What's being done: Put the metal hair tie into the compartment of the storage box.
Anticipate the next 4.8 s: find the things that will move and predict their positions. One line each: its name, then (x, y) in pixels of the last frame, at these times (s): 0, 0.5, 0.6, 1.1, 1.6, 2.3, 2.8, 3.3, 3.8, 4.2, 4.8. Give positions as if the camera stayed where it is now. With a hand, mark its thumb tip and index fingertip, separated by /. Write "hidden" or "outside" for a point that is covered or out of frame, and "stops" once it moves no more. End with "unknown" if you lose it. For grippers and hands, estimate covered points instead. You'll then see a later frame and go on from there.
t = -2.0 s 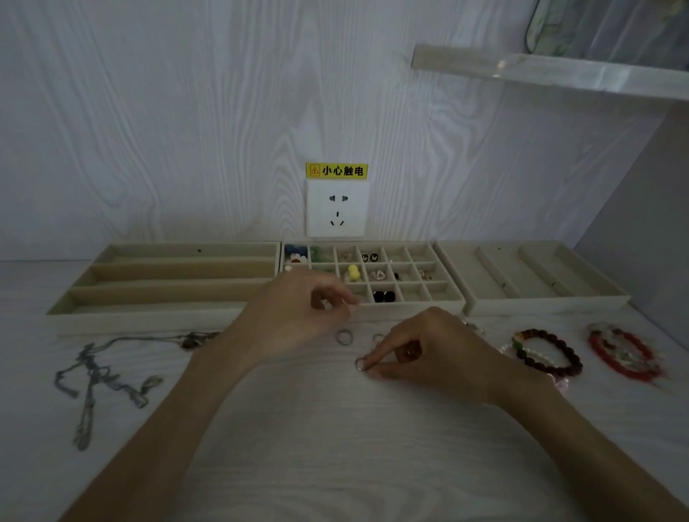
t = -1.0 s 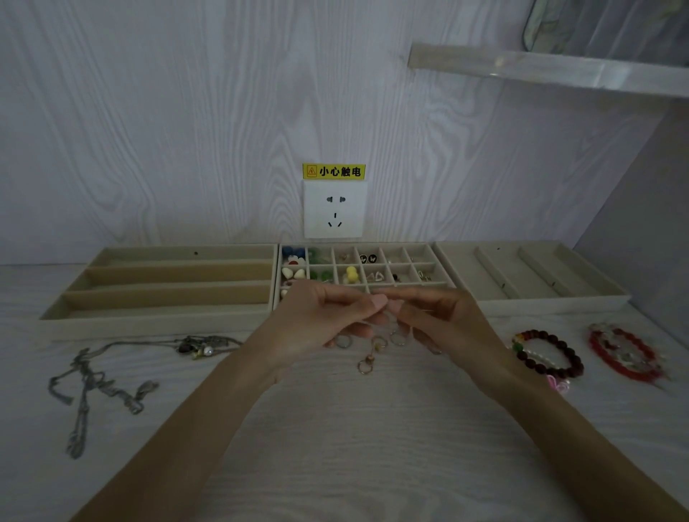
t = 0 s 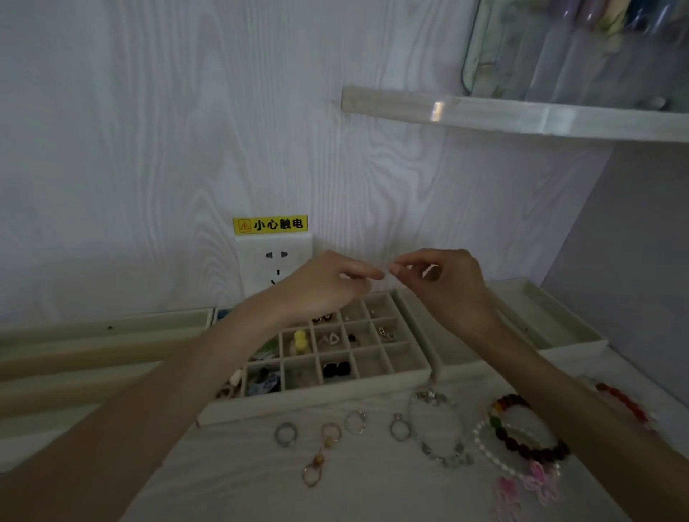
small silver earring: (388, 270) (374, 311) stops
rose-gold ring with bead: (312, 473) (312, 473) (312, 473) (312, 473) (312, 473) (312, 473) (312, 473) (312, 473) (312, 473) (312, 473) (313, 448)
left hand: (373, 279)/(389, 268) (341, 298)/(358, 299) (341, 298)/(358, 299) (342, 292)/(358, 294) (337, 315)/(386, 305) (346, 312)/(386, 301) (337, 297)/(372, 286) (326, 312)/(341, 308) (309, 399)/(323, 388) (270, 392)/(280, 388) (298, 454)/(324, 418)
right hand: (390, 264)/(389, 263) (376, 303)/(373, 302) (376, 305)/(372, 302) (398, 292)/(382, 297) (410, 301)/(376, 307) (411, 299)/(372, 304) (439, 276)/(394, 290) (413, 302)/(390, 305) (429, 407)/(400, 408) (376, 450)/(350, 421) (311, 446)/(309, 442)

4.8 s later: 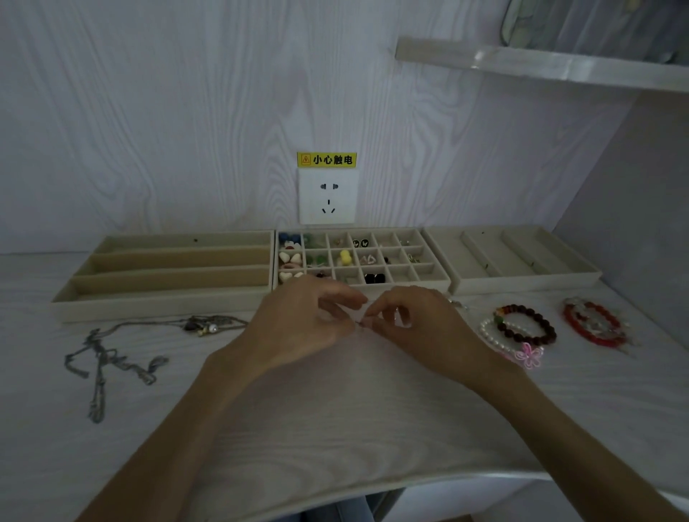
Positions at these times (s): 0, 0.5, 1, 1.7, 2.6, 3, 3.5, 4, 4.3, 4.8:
rose-gold ring with bead: (361, 322) (372, 316) (405, 249) (413, 234) (399, 254) (391, 259) stops
left hand: (352, 321)/(371, 300) (376, 321)/(377, 316) (406, 263)/(412, 251) (382, 242)/(389, 230) (343, 281)/(326, 286) (342, 280)/(325, 285) (351, 282)/(335, 274) (408, 286)/(394, 251) stops
right hand: (361, 317)/(359, 317) (370, 302)/(365, 311) (400, 248)/(402, 251) (414, 224)/(412, 224) (399, 252)/(396, 249) (391, 256)/(391, 253) (395, 252)/(393, 252) (421, 245)/(391, 251) (417, 251)/(383, 250) (416, 249)/(382, 248)

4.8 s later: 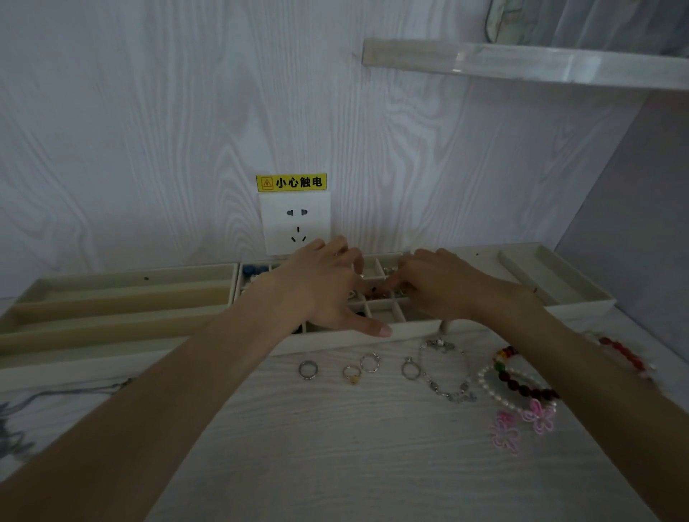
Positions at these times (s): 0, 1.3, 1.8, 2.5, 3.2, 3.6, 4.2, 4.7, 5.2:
left hand: (389, 332)/(377, 288) (377, 336)/(370, 276) (385, 345)/(378, 293) (382, 344)/(371, 285) (383, 346)/(370, 285) (380, 347)/(368, 284) (385, 345)/(378, 295) (383, 346)/(374, 296) (390, 330)/(387, 287)
right hand: (401, 280)/(363, 279) (406, 267)/(371, 274) (397, 275)/(362, 285) (399, 276)/(365, 286) (399, 275)/(362, 289) (410, 262)/(372, 277) (394, 270)/(364, 284) (397, 272)/(370, 282) (431, 285)/(404, 289)

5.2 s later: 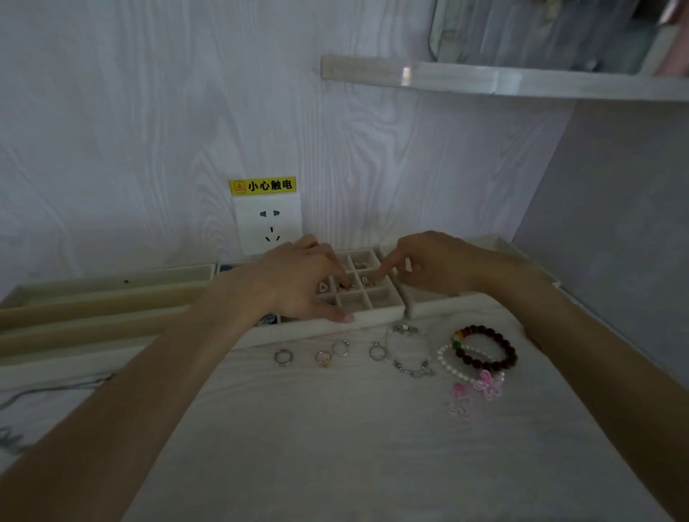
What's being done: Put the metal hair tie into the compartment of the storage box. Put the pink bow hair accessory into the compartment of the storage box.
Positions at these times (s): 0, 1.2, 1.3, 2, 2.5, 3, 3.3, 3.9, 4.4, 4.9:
pearl earring: hidden (131, 389) (131, 389) (131, 389) (131, 389) (125, 395) (202, 351) (300, 311) (310, 317) (348, 314)
thick silver ring: (283, 356) (287, 355) (302, 356) (340, 352) stops
thin silver ring: (341, 349) (341, 349) (341, 349) (352, 359) (350, 363) stops
left hand: (356, 317)/(355, 279) (254, 369)/(290, 345) (277, 379)/(306, 344) (338, 361)/(344, 352) (61, 419)/(95, 372) (106, 414)/(129, 380) (173, 361)/(187, 349) (293, 303)/(305, 309) (307, 300)/(332, 307) (351, 299)/(358, 299)
right hand: (394, 275)/(370, 280) (370, 348)/(349, 322) (361, 348)/(335, 323) (360, 371)/(352, 366) (165, 383)/(159, 362) (128, 381)/(128, 381) (198, 339)/(194, 336) (306, 310)/(296, 296) (321, 311)/(316, 296) (350, 308)/(351, 306)

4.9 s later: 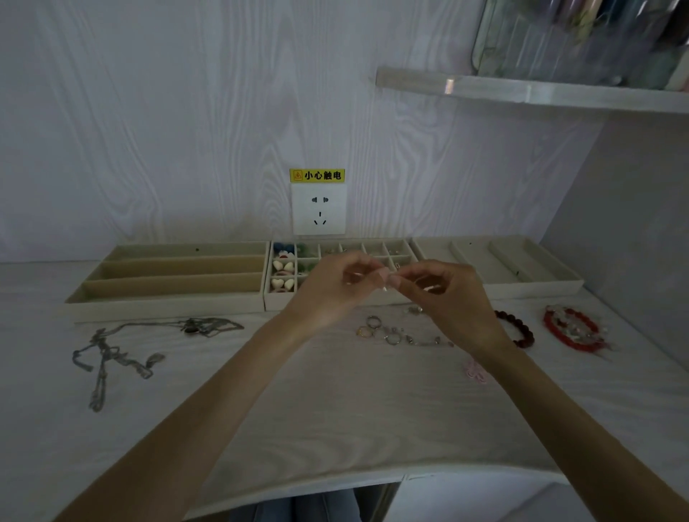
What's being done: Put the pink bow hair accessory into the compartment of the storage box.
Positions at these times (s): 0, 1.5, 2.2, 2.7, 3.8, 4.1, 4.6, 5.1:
pearl earring: (385, 284) (374, 253) stops
left hand: (390, 270)/(394, 272) (342, 247)/(369, 239) (342, 247)/(370, 237) (347, 249)/(370, 231) (367, 243)/(384, 231) (366, 247)/(383, 236) (366, 246)/(376, 241) (361, 243)/(378, 235)
right hand: (389, 277)/(389, 276) (378, 244)/(378, 244) (378, 242)/(379, 245) (394, 243)/(375, 247) (402, 235)/(381, 241) (396, 243)/(374, 243) stops

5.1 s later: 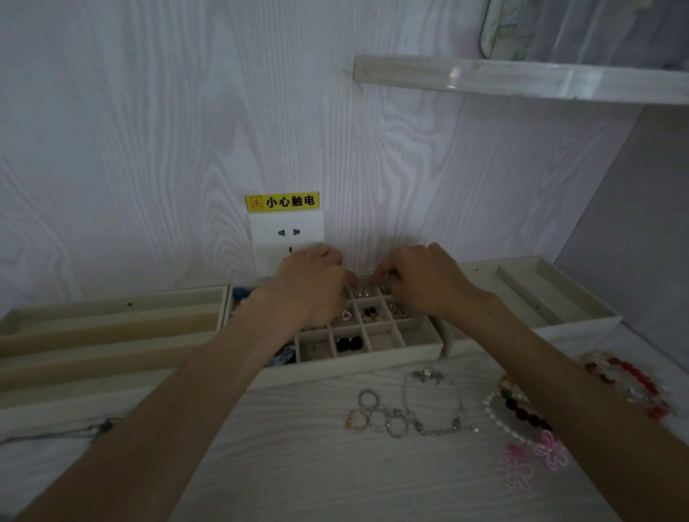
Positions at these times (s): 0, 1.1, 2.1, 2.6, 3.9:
thick silver ring: (368, 399) (368, 399) (368, 399) (368, 399) (336, 426)
gold ring: (356, 420) (355, 419) (402, 320) (424, 310) (389, 437)
thin silver ring: (378, 420) (378, 420) (378, 420) (378, 420) (341, 436)
silver ring with small stone: (396, 425) (396, 425) (396, 425) (396, 425) (400, 440)
left hand: (346, 281)/(366, 267) (364, 416)/(375, 396) (400, 314)/(388, 299) (359, 347)/(363, 339) (348, 426)/(362, 404)
right hand: (393, 275)/(367, 279) (476, 393)/(425, 377) (408, 311)/(400, 302) (416, 311)/(418, 299) (390, 431)/(380, 411)

